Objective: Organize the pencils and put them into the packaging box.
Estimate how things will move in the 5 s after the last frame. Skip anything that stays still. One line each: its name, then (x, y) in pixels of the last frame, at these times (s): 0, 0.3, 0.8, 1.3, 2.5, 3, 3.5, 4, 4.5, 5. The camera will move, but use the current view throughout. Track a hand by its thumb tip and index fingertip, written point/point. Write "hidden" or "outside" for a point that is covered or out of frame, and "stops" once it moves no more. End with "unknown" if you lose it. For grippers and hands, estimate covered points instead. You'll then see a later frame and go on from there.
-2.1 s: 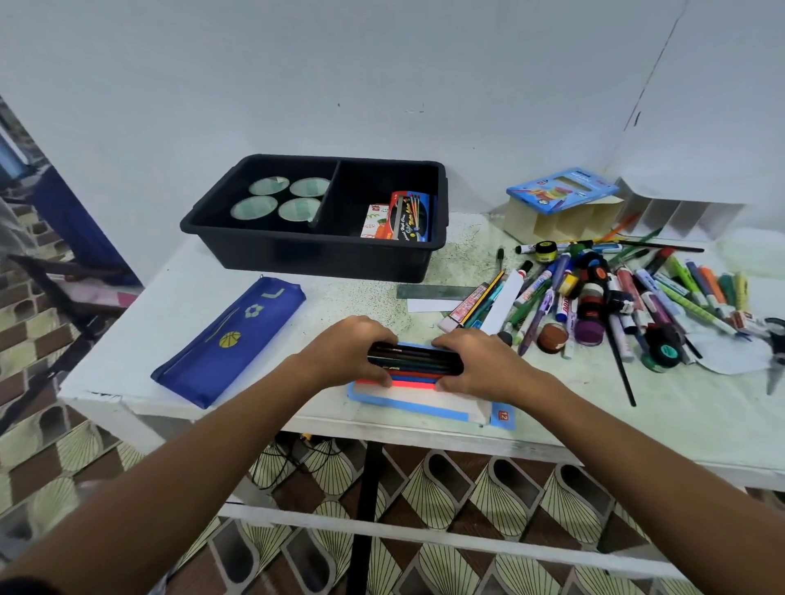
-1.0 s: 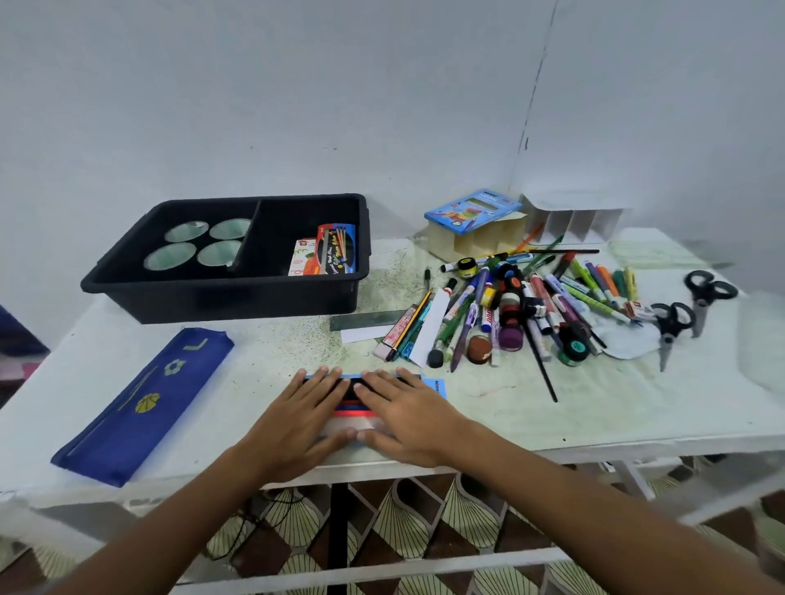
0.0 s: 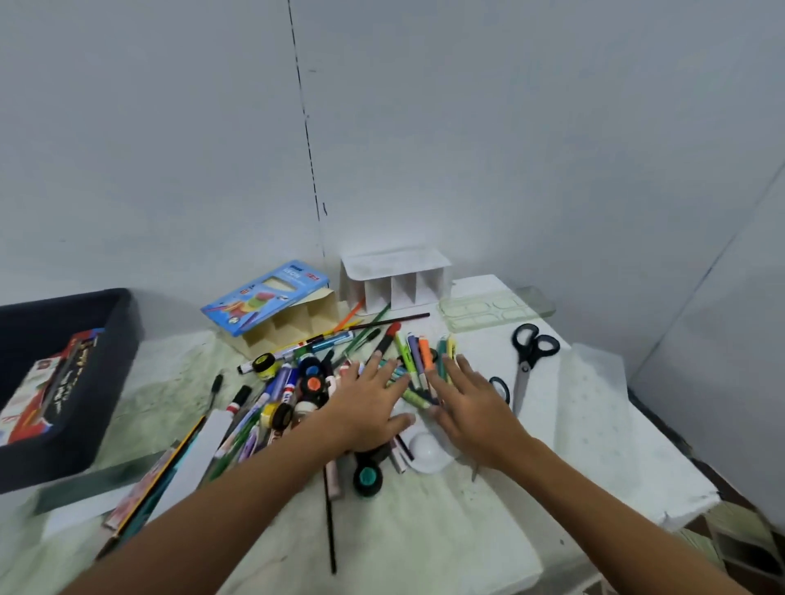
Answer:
brown pencil: (388, 321) (388, 321) (373, 324) (339, 302) (303, 325) (346, 335) (312, 345) (297, 351) (327, 327) (318, 328)
green pencil: (365, 329) (365, 329) (365, 329) (365, 329) (353, 335) (355, 309) (316, 309) (300, 306) (327, 295) (324, 304)
yellow pencil: (321, 337) (321, 337) (321, 337) (321, 337) (321, 337) (321, 337) (321, 337) (335, 324) (378, 280) (324, 304)
left hand: (414, 412)/(410, 367) (409, 413)/(408, 374) (357, 333)/(360, 331) (332, 283)/(345, 283) (298, 293)/(316, 297) (351, 303)/(369, 316) (326, 321)/(335, 316) (308, 321)/(317, 313) (331, 300)/(346, 299) (333, 305)/(341, 307)
right hand: (430, 406)/(431, 380) (425, 365)/(427, 372) (397, 325)/(395, 324) (359, 312)/(355, 314) (372, 320)/(362, 322) (353, 316)/(353, 307) (369, 310)/(352, 310) (363, 321)/(358, 323) (416, 259)/(414, 255) (344, 262)/(341, 266)

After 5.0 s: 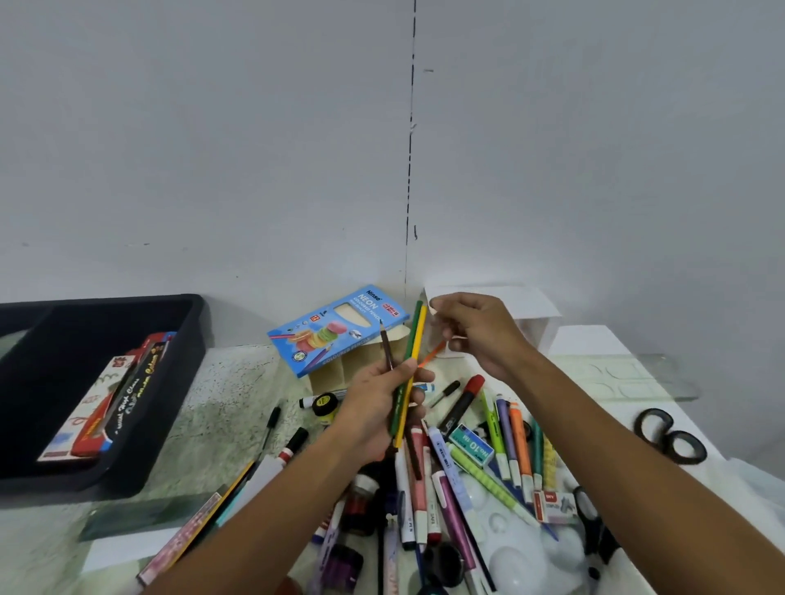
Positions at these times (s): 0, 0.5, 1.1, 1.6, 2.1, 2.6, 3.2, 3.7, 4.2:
brown pencil: (395, 386) (354, 393) (362, 399) (393, 414) (422, 433) (432, 441) (437, 385) (297, 412) (71, 485)
green pencil: (407, 366) (366, 366) (370, 372) (394, 381) (431, 405) (447, 417) (471, 360) (306, 416) (70, 502)
yellow pencil: (411, 374) (368, 374) (375, 381) (403, 394) (446, 420) (454, 440) (477, 381) (302, 440) (28, 545)
orange pencil: (433, 352) (423, 367) (417, 369) (438, 364) (456, 378) (475, 388) (525, 345) (331, 417) (53, 541)
left hand: (416, 360)/(425, 363) (373, 362)/(384, 363) (377, 366)/(391, 366) (402, 375)/(414, 379) (455, 400)/(462, 402) (464, 420)/(470, 422) (362, 386)/(410, 408) (206, 429)/(282, 425) outside/(90, 509)
right hand: (434, 305)/(430, 310) (427, 364)/(419, 357) (426, 363)/(425, 358) (445, 384)/(433, 367) (461, 391)/(450, 378) (448, 369)/(433, 374) (478, 322)/(469, 314) (291, 404)/(280, 382) (9, 522)/outside

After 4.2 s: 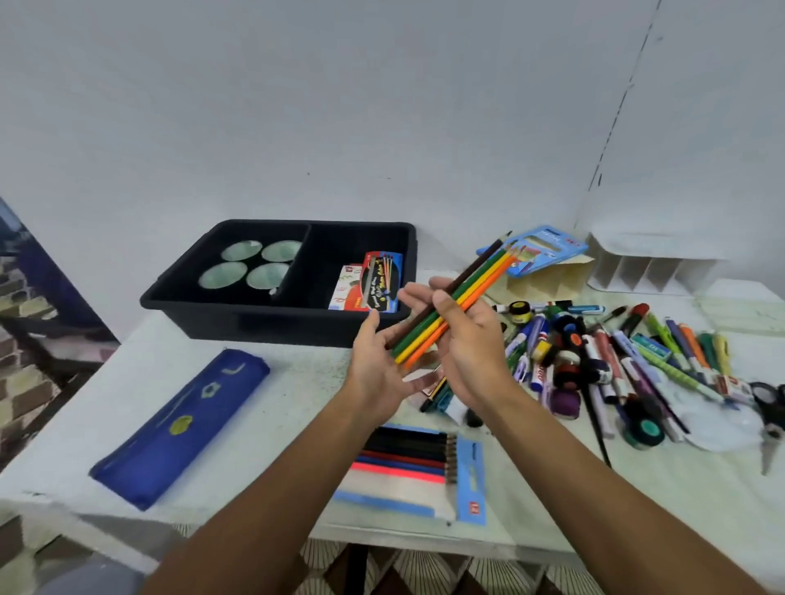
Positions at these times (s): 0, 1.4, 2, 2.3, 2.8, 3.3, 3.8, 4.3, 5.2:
brown pencil: (448, 291) (400, 412) (402, 394) (393, 412) (399, 439) (393, 444) (391, 458) (388, 475) (386, 482)
green pencil: (451, 298) (391, 429) (386, 407) (379, 427) (381, 453) (379, 494) stops
yellow pencil: (454, 307) (397, 438) (380, 411) (374, 432) (382, 460) (381, 503) (381, 503) (381, 503) (389, 504)
orange pencil: (464, 308) (386, 450) (379, 419) (368, 442) (384, 468) outside hidden hidden hidden
left hand: (380, 310)/(423, 324) (334, 449)/(325, 470) (323, 490)/(340, 414) (335, 480)/(347, 432) (316, 491)/(329, 419) (305, 493)/(326, 420) (322, 460)/(328, 443) (328, 474)/(328, 461) (349, 497)/(360, 441)
right hand: (439, 295)/(430, 283) (385, 460)/(382, 464) (378, 426)/(358, 425) (367, 449)/(349, 449) (387, 477)/(370, 476) (389, 476)/(380, 470) (389, 484)/(382, 473) (368, 487)/(369, 474) (388, 508)/(398, 483)

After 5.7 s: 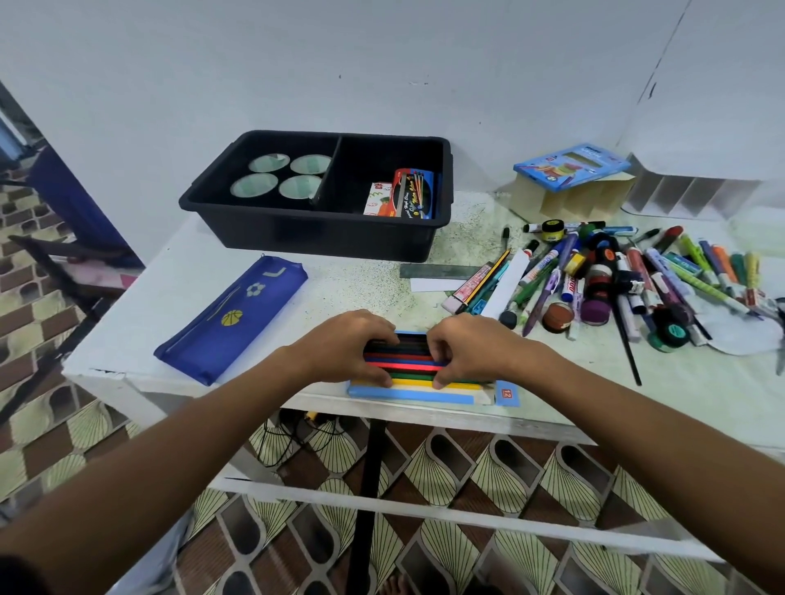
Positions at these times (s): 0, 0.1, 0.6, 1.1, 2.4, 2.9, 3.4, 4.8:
light blue pencil tray: (427, 369) (427, 369) (427, 369) (427, 369) (427, 369) (424, 361) (407, 349) (382, 347)
bunch of dark pencils: (412, 346) (412, 346) (412, 346) (412, 346) (412, 346) (406, 318) (387, 317) (366, 324)
brown pencil: (417, 373) (416, 370) (415, 366) (415, 366) (415, 366) (410, 363) (386, 354) (362, 352)
green pencil: (417, 378) (416, 375) (415, 370) (415, 370) (415, 370) (410, 367) (386, 358) (363, 356)
yellow pencil: (422, 384) (421, 381) (417, 376) (417, 376) (417, 376) (411, 373) (386, 365) (362, 361)
left hand: (396, 380)/(399, 336) (395, 378)/(399, 336) (392, 377)/(397, 335) (389, 370)/(395, 331) (388, 356)/(393, 325) (382, 369)/(389, 329) (371, 359)/(375, 320) (363, 366)/(360, 311)
right hand: (429, 383)/(439, 359) (430, 380)/(435, 351) (424, 381)/(415, 314) (422, 371)/(413, 310) (415, 365)/(409, 315) (418, 364)/(412, 319) (386, 357)/(397, 343) (382, 344)/(373, 307)

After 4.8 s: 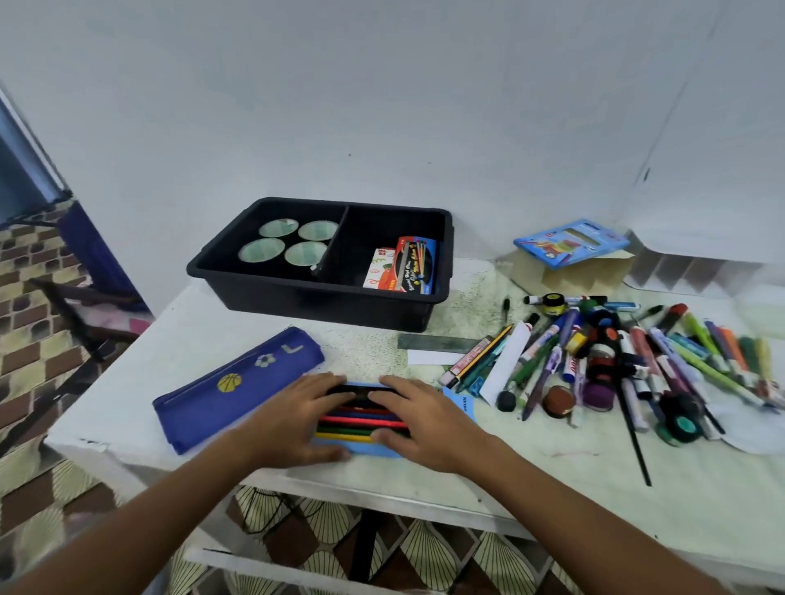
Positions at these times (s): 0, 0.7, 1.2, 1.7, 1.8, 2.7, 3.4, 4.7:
blue pencil packaging box: (570, 242) (570, 242) (578, 242) (561, 231) (554, 233) (446, 266) (422, 329) (318, 361)
light blue pencil tray: (378, 421) (393, 431) stops
bunch of dark pencils: (361, 399) (385, 405) stops
green pencil: (356, 432) (382, 437) stops
yellow pencil: (355, 438) (382, 445) stops
left hand: (353, 451)/(355, 385) (569, 270)/(551, 234) (575, 269)/(551, 236) (559, 259)/(532, 223) (546, 264)/(520, 224) (441, 286)/(420, 265) (375, 344)/(406, 263) (285, 347)/(270, 341)
right hand: (374, 427)/(368, 385) (614, 272)/(605, 240) (604, 255)/(593, 237) (597, 243)/(593, 223) (588, 241)/(592, 217) (468, 269)/(492, 231) (432, 300)/(417, 276) (343, 392)/(369, 329)

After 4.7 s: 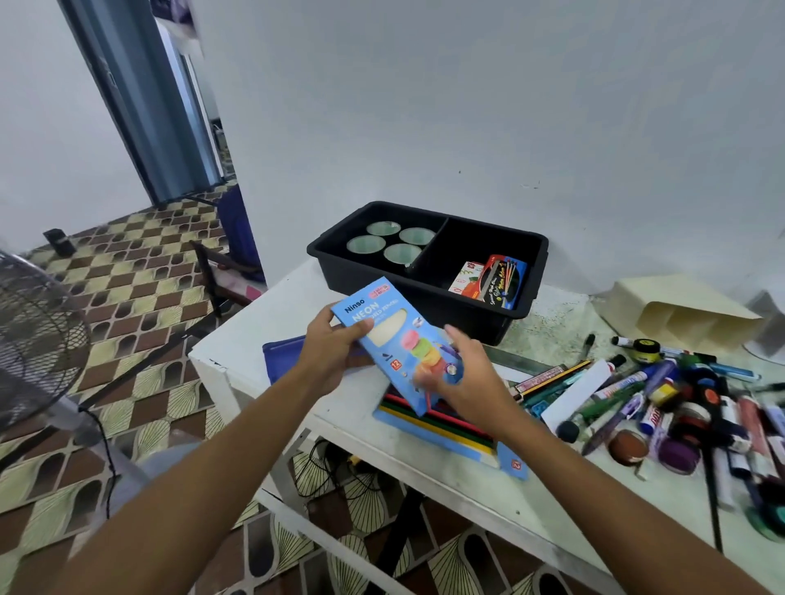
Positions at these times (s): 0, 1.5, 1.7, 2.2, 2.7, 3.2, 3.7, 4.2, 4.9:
blue pencil packaging box: (395, 342) (365, 404) (379, 405) (386, 401) (386, 402) (386, 403) (388, 400) (386, 406) (388, 412)
light blue pencil tray: (448, 428) (472, 434) (507, 452) (511, 451) (516, 452) (515, 452) (508, 446) (505, 451) (493, 454)
bunch of dark pencils: (448, 409) (454, 405) (487, 420) (489, 425) (491, 425) (492, 425) (487, 420) (484, 424) (485, 430)
green pencil: (437, 427) (449, 433) (480, 451) (487, 459) (491, 462) (492, 461) (487, 456) (481, 458) (482, 466)
yellow pencil: (435, 433) (448, 440) (477, 458) (486, 466) (489, 468) (490, 468) (485, 462) (479, 463) (480, 472)
left hand: (371, 325)/(360, 317) (336, 435)/(389, 364) (353, 436)/(407, 369) (423, 445)/(426, 379) (421, 451)/(424, 383) (420, 448)/(425, 382) (420, 441)/(422, 374) (421, 453)/(422, 387) (427, 459)/(432, 392)
right hand: (412, 372)/(445, 326) (459, 466)/(467, 396) (499, 486)/(497, 411) (503, 481)/(507, 450) (499, 483)/(496, 430) (501, 482)/(501, 434) (497, 477)/(494, 426) (491, 477)/(486, 422) (506, 486)/(508, 449)

